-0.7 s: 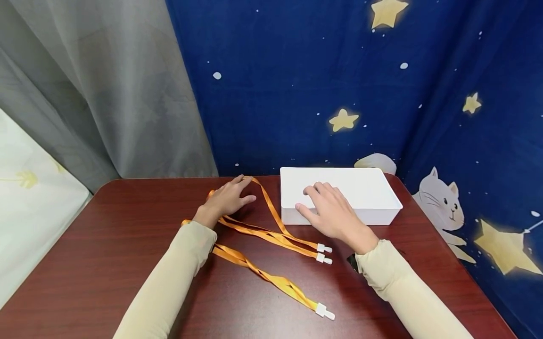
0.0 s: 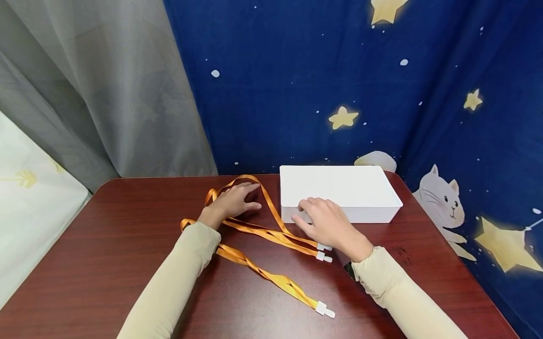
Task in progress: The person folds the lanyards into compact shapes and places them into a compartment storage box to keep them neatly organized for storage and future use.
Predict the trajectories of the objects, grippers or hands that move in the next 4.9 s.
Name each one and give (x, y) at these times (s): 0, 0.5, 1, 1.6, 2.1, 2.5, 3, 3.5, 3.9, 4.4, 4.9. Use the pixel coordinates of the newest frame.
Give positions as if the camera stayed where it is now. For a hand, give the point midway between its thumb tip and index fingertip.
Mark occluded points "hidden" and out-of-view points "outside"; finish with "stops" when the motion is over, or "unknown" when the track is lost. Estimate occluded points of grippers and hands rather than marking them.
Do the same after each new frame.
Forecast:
left hand: (255, 195) (257, 201) (259, 204) (263, 211) (265, 215) (264, 213) (265, 212) (266, 213) (264, 215) (260, 212) (261, 195)
right hand: (292, 214) (286, 223) (284, 226) (284, 231) (286, 234) (286, 237) (284, 235) (280, 234) (280, 235) (283, 232) (282, 230)

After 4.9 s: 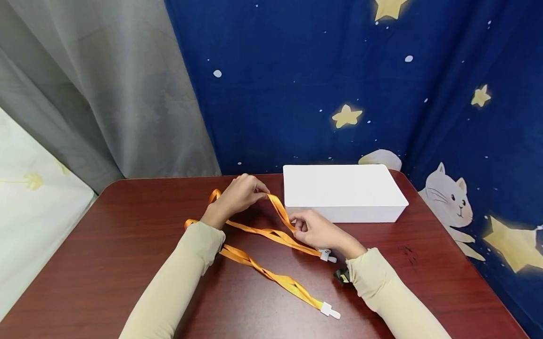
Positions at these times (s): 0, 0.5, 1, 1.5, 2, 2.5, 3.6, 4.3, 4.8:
orange lanyard with white clip: (273, 200) (280, 193) (283, 191) (281, 189) (277, 190) (275, 190) (269, 189) (272, 187) (273, 186)
left hand: (264, 195) (271, 190) (274, 190) (272, 182) (271, 172) (272, 167) (275, 162) stops
right hand: (285, 231) (282, 230) (278, 221) (275, 214) (274, 211) (270, 211) (257, 189) (255, 194) (258, 196)

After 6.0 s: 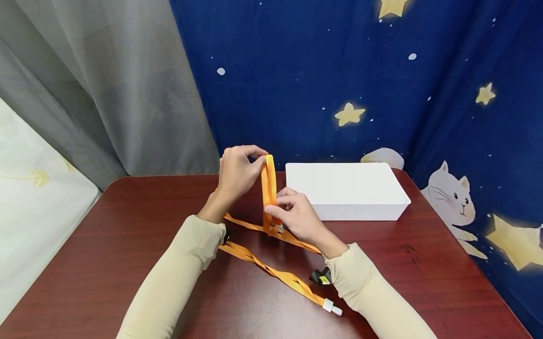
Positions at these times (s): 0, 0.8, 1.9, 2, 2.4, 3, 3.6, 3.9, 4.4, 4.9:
orange lanyard with white clip: (269, 188) (275, 191) (288, 193) (288, 192) (291, 189) (292, 184) (294, 185) (295, 186) (300, 188) (300, 190)
left hand: (262, 155) (260, 159) (277, 180) (277, 180) (277, 181) (277, 188) (283, 193) (282, 200) (297, 207) (298, 207)
right hand: (261, 211) (267, 204) (281, 183) (283, 182) (286, 175) (291, 167) stops

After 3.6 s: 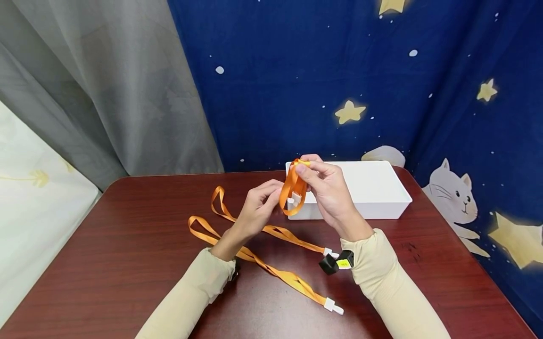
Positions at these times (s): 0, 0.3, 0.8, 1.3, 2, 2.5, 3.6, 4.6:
left hand: (282, 192) (282, 199) (297, 206) (298, 206) (284, 205) (284, 204) (283, 197) (281, 193)
right hand: (291, 165) (293, 165) (292, 167) (292, 168) (296, 179) (303, 181) (300, 173) (283, 197)

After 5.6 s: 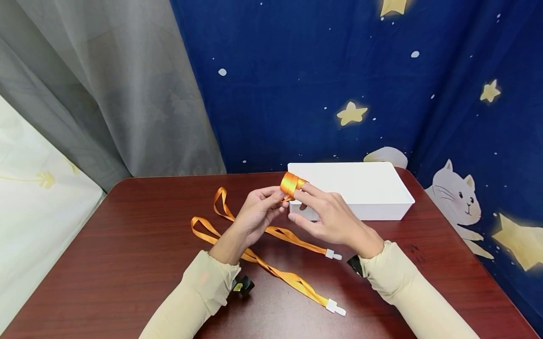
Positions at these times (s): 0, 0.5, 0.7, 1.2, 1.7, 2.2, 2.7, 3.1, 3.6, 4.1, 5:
right hand: (284, 207) (284, 211) (282, 210) (279, 211) (281, 212) (293, 185) (294, 186) (292, 190) (292, 188) (295, 188) (319, 183)

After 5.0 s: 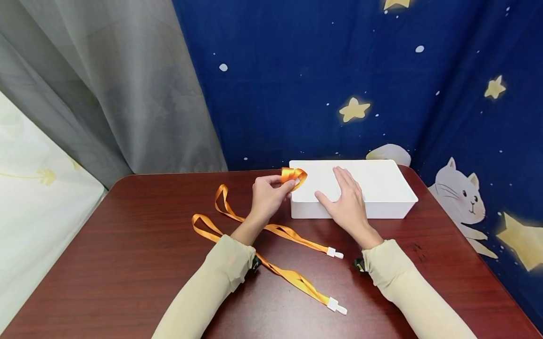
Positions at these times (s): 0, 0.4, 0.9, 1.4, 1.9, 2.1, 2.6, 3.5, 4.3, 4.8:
orange lanyard with white clip: (294, 177) (299, 177) (301, 177) (305, 181) (308, 186) (308, 186) (309, 185) (306, 185) stops
left hand: (289, 180) (293, 180) (295, 181) (299, 186) (302, 193) (303, 190) (299, 187) (296, 172) (272, 179) (265, 198)
right hand: (320, 180) (321, 185) (319, 188) (318, 190) (317, 191) (317, 191) (317, 192) (316, 191) (307, 192) (288, 217)

